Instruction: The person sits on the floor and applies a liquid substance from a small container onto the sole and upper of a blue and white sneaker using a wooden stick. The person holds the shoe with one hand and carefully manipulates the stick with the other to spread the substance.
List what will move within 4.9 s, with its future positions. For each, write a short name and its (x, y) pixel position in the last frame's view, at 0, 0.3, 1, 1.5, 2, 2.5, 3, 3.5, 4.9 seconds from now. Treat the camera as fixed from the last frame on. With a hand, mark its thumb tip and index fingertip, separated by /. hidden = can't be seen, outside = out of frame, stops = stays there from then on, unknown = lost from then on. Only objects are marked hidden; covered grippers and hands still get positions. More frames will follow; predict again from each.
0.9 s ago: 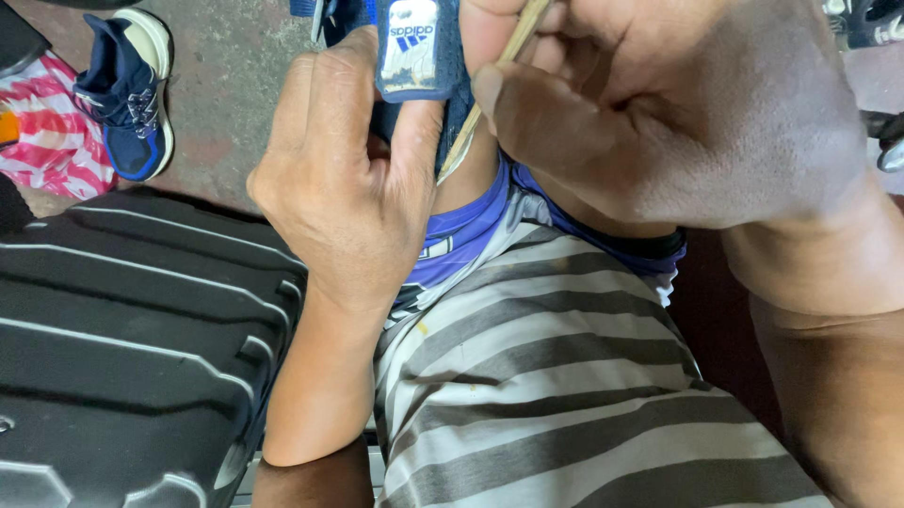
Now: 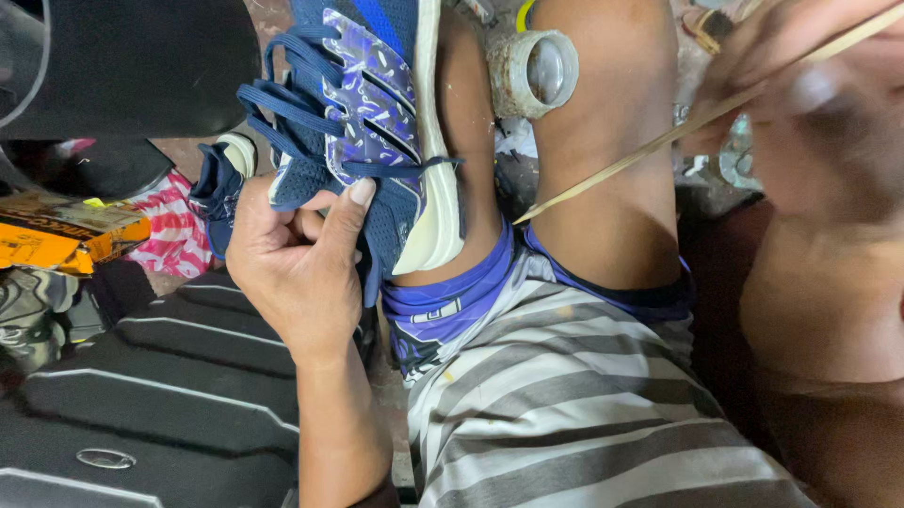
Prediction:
blue and white sneaker: (374, 120) (366, 117) (270, 103) (257, 88) (254, 82) outside outside outside outside
wooden stick: (706, 120) (679, 136) (678, 155) (590, 146) (677, 113) (758, 37) (606, 104) (548, 130) (534, 167)
small round glue container: (534, 73) (534, 73) (534, 73) (533, 92) (599, 61) outside hidden hidden hidden
left hand: (364, 188)/(324, 191) (355, 188)/(318, 197) (299, 199)/(292, 210) (296, 180)/(287, 192) (283, 180)/(275, 190) (319, 53)/(268, 61) (297, 19)/(241, 32) (290, 17)/(256, 33) outside
right hand: (785, 92)/(718, 89) (792, 81)/(700, 104) (621, 162)/(647, 86) (527, 150)/(521, 53) (583, 124)/(602, 0) (702, 57)/outside (529, 127)/(518, 83) (492, 113)/(488, 76) (469, 133)/(484, 70)

